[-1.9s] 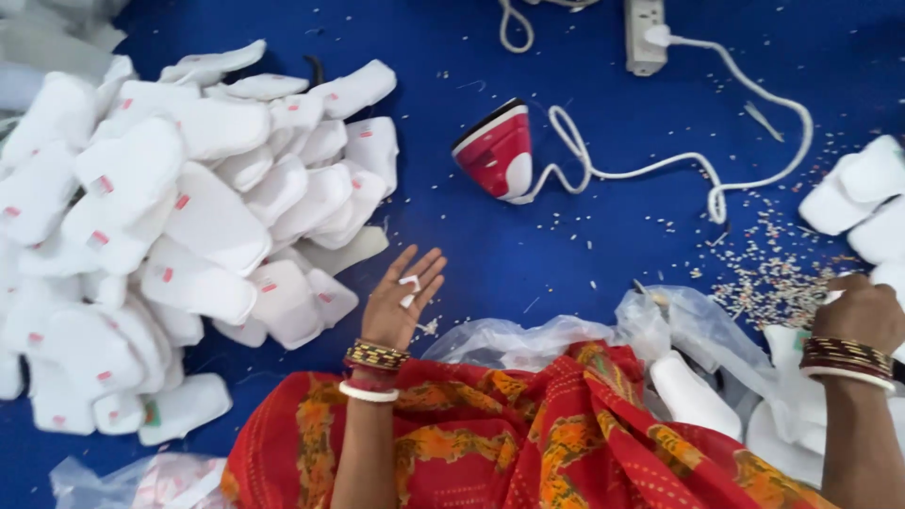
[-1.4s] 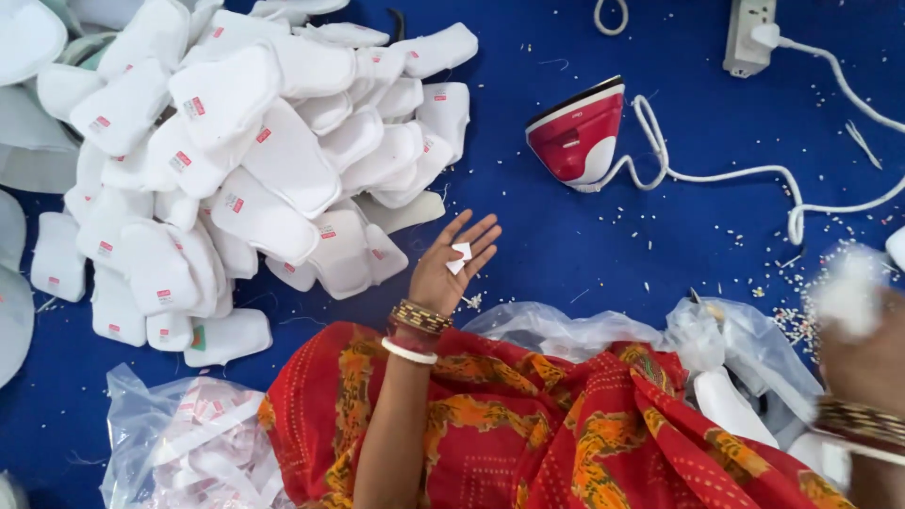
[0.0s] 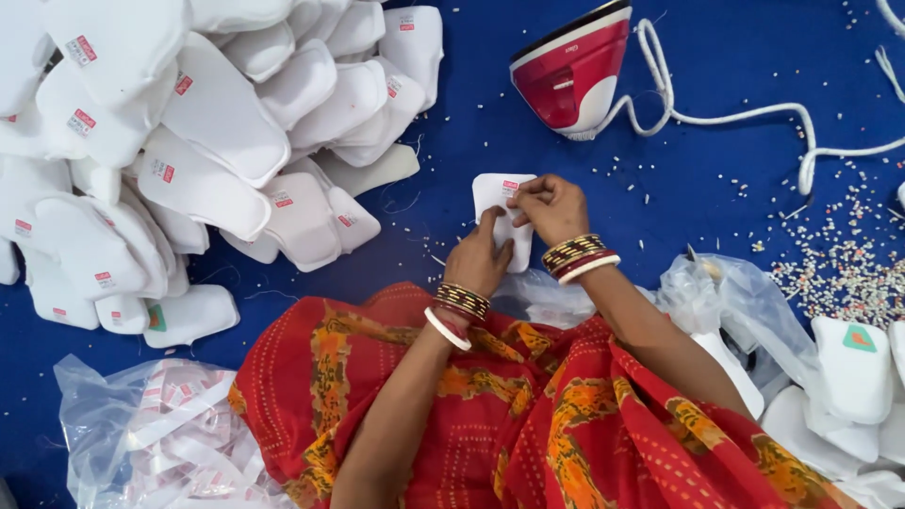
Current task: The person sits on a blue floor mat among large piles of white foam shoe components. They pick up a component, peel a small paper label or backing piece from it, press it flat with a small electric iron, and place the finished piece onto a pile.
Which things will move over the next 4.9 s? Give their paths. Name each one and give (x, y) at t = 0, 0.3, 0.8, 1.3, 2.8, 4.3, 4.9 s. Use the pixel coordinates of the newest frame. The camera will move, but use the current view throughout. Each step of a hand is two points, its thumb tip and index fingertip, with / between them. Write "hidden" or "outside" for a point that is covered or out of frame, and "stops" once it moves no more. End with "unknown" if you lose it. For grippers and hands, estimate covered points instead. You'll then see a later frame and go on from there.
red and white electric iron: (573, 73) (573, 73) (573, 73) (573, 73) (542, 186) (593, 108) (597, 101)
white foam shoe piece: (502, 216) (502, 218) (502, 218) (497, 214) (506, 238) (19, 141) (19, 141)
small red and white label: hidden hidden hidden hidden hidden (372, 234) (418, 238)
left hand: (512, 242)/(501, 213) (509, 243)/(501, 206) (511, 243)/(503, 206) (511, 239)/(499, 188) (513, 240)/(476, 235) (370, 210)/(376, 190) (455, 228)/(460, 209)
right hand: (520, 194)/(520, 192) (517, 189)/(525, 187) (514, 188)/(502, 190) (511, 191)/(503, 181) (496, 202)/(532, 182) (583, 143)/(604, 122) (838, 257)/(876, 233)

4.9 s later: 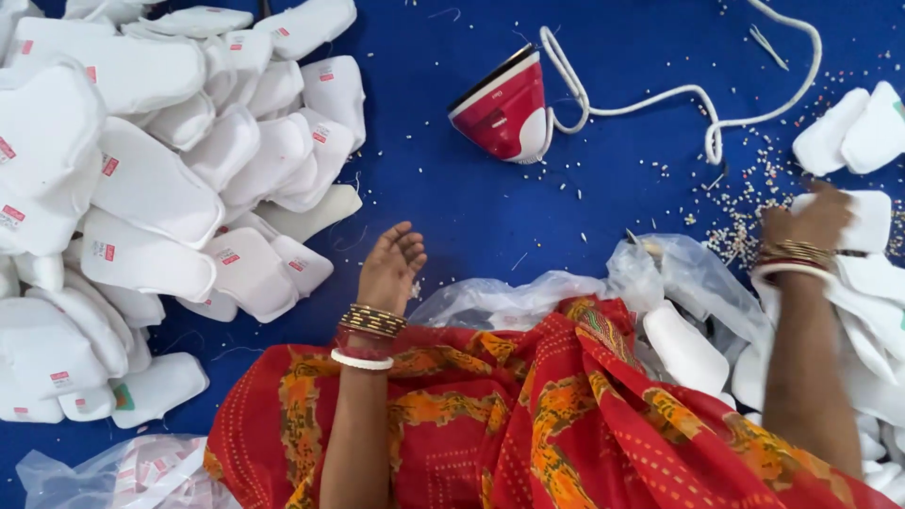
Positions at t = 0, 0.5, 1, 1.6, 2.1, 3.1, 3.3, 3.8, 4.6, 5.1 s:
red and white electric iron: (505, 110) (505, 110) (505, 110) (505, 110) (505, 110) (481, 159) (493, 175) (481, 198) (466, 178) (526, 100)
white foam shoe piece: (851, 222) (688, 230) (431, 243) (434, 241) (436, 237) (433, 234) (433, 240) (442, 253) (445, 246) hidden
small red and white label: (365, 261) (407, 258) (390, 255) (455, 223) (453, 210) (447, 209) hidden hidden hidden hidden
left hand: (404, 245)/(407, 225) (381, 231)/(412, 207) (325, 228)/(385, 199) (422, 235)/(425, 209) (463, 261)/(446, 221) (460, 262)/(439, 213) (461, 260)/(442, 213) (458, 256)/(428, 243) (461, 261)/(421, 240) (134, 283)/(119, 248)

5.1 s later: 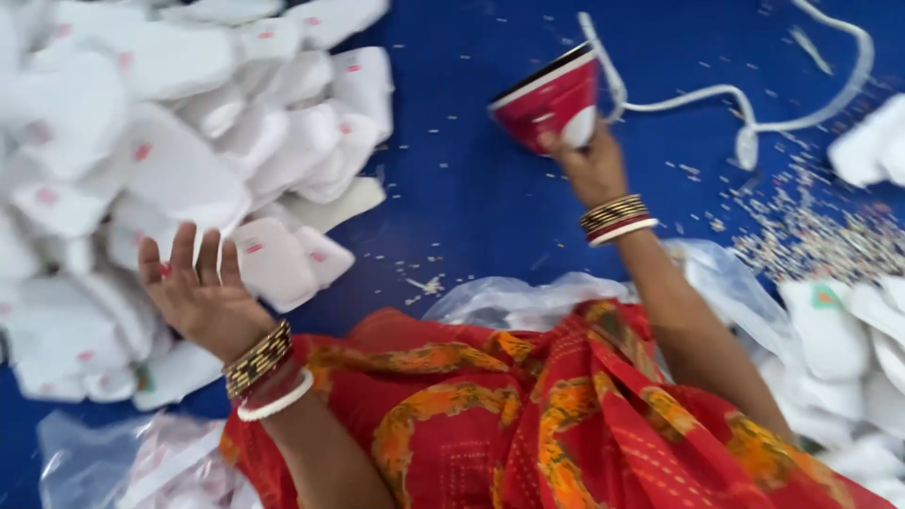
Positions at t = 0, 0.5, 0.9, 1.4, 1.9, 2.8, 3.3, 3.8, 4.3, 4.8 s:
white foam shoe piece: hidden hidden hidden hidden outside (436, 243) stops
heap of white foam pieces with green logos: (844, 361) (844, 361) (844, 361) outside (850, 251) stops
clear plastic bag: (523, 301) (523, 301) (523, 301) (523, 301) (523, 301) (561, 292) (564, 282) (575, 274) (584, 264) (591, 256)
left hand: (169, 270)/(156, 237) (362, 240)/(357, 222) (366, 237)/(364, 222) (373, 244)/(369, 229) (399, 247)/(398, 230) (560, 314)/(556, 269) (555, 264)/(555, 254) (573, 266)/(564, 243) (578, 223)/(578, 219) (578, 207)/(577, 203)
right hand: (546, 133)/(565, 102) (675, 185)/(713, 148) outside outside outside/(898, 223) (606, 290)/(603, 276) (593, 324)/(584, 313) (600, 276)/(598, 255) (600, 265)/(600, 246) (623, 309)/(610, 296)

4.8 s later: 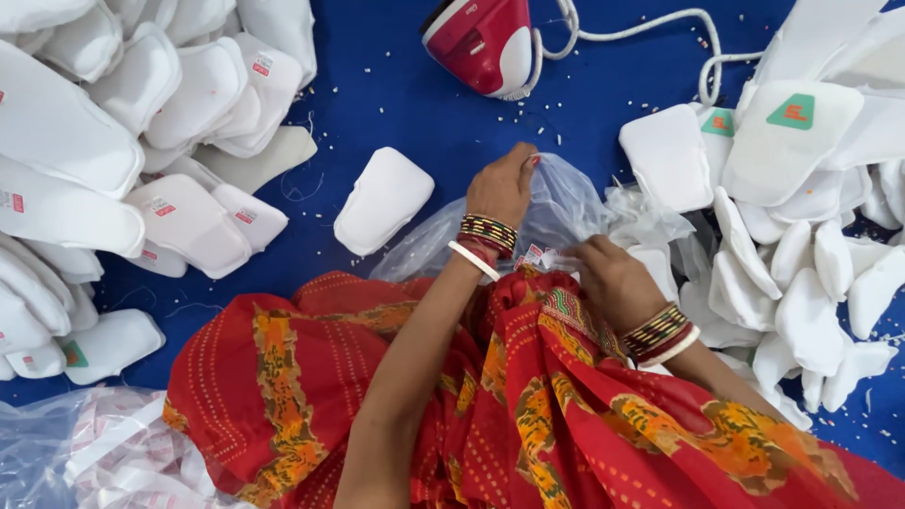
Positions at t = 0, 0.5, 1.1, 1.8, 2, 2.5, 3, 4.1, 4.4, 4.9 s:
clear plastic bag: (544, 212) (543, 214) (508, 217) (506, 218) (505, 219) (504, 214) (504, 214) (504, 214) (484, 228) (477, 250)
bunch of small paper labels: hidden hidden (584, 271) (594, 276) (597, 278) (604, 282) (563, 257) (377, 242) (362, 228) (414, 216)
left hand: (532, 159)/(531, 154) (533, 163)/(531, 154) (544, 232)/(561, 219) (596, 282)/(584, 243) (581, 266)/(581, 248) (595, 270)/(593, 265) (560, 248)/(554, 238) (364, 211)/(388, 214) (336, 194)/(351, 199) (402, 206)/(409, 205)
right hand: (578, 266)/(565, 254) (571, 285)/(552, 263) (629, 307)/(639, 262) (630, 282)/(635, 260) (635, 288)/(644, 285) (604, 294)/(609, 272) (580, 261)/(578, 251) (378, 260)/(371, 227) (457, 224)/(452, 211) (498, 236)/(497, 233)

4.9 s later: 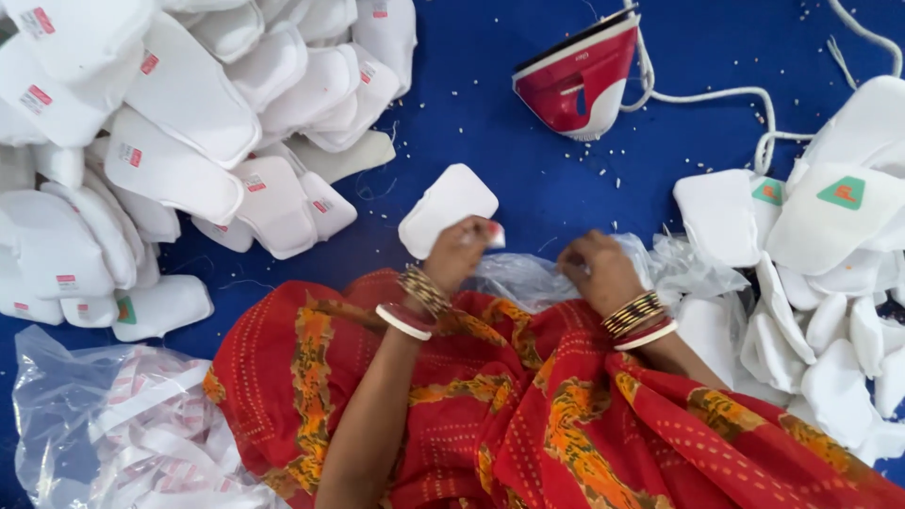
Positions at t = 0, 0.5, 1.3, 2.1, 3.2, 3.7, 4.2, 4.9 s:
white foam shoe piece: (445, 208) (445, 208) (445, 208) (445, 208) (445, 208) (450, 203) (466, 204) (473, 199)
clear plastic bag: (544, 277) (546, 275) (540, 274) (560, 260) (522, 286) stops
small red and white label: hidden hidden hidden (566, 198) (569, 197) (517, 227) (477, 177) (478, 173)
bunch of small paper labels: (492, 236) (496, 246) (482, 241) (502, 248) (467, 259) hidden hidden hidden
left hand: (486, 225)/(490, 225) (509, 264)/(515, 255) (488, 246)/(484, 231) (514, 255)/(511, 258) (477, 237)/(488, 241) (447, 201)/(409, 201) (468, 201)/(451, 177) (455, 217)/(469, 173)
right hand: (565, 268)/(564, 265) (583, 270)/(579, 260) (596, 251)/(592, 246) (607, 242)/(612, 209) (568, 205)/(571, 188) (528, 223)/(524, 215) (483, 174)/(487, 166) (543, 179)/(546, 170)

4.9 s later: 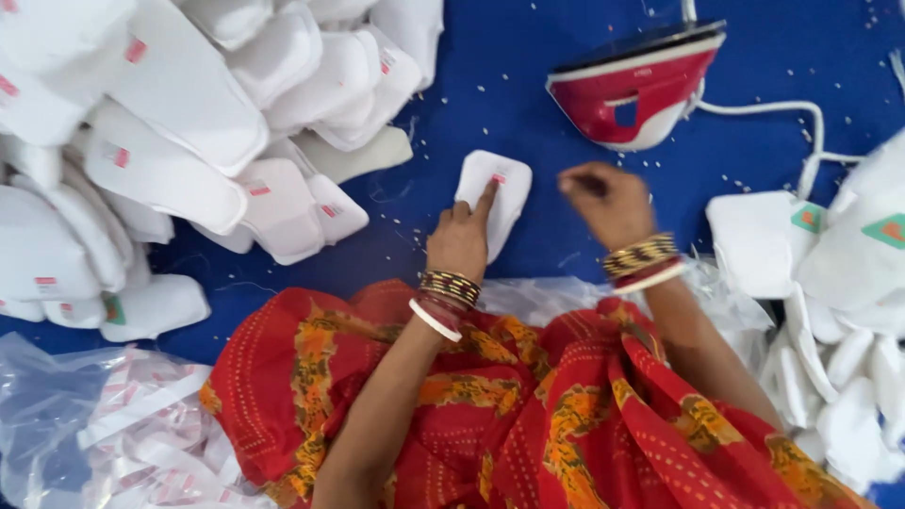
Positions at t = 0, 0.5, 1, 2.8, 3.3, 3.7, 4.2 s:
red and white electric iron: (632, 91) (615, 68) (535, 174) (602, 71) (591, 72) stops
white foam shoe piece: (492, 202) (482, 200) (474, 205) hidden hidden hidden hidden
white foam shoe piece: (752, 245) (752, 245) (752, 245) (752, 245) (723, 225) (603, 216) (496, 213)
bunch of small paper labels: hidden hidden hidden (246, 233) (437, 262) (446, 252) (441, 250)
left hand: (473, 221)/(490, 177) (470, 222)/(486, 176) (479, 213)/(481, 178) (229, 196)/(237, 172) (439, 232)/(462, 220) (450, 234)/(469, 204) (449, 223)/(461, 216)
right hand: (568, 187)/(571, 178) (602, 112)/(623, 89) (506, 176)/(549, 156) (575, 105)/(594, 80) (698, 214)/(733, 187) (624, 199)/(644, 184) (518, 227)/(507, 209)

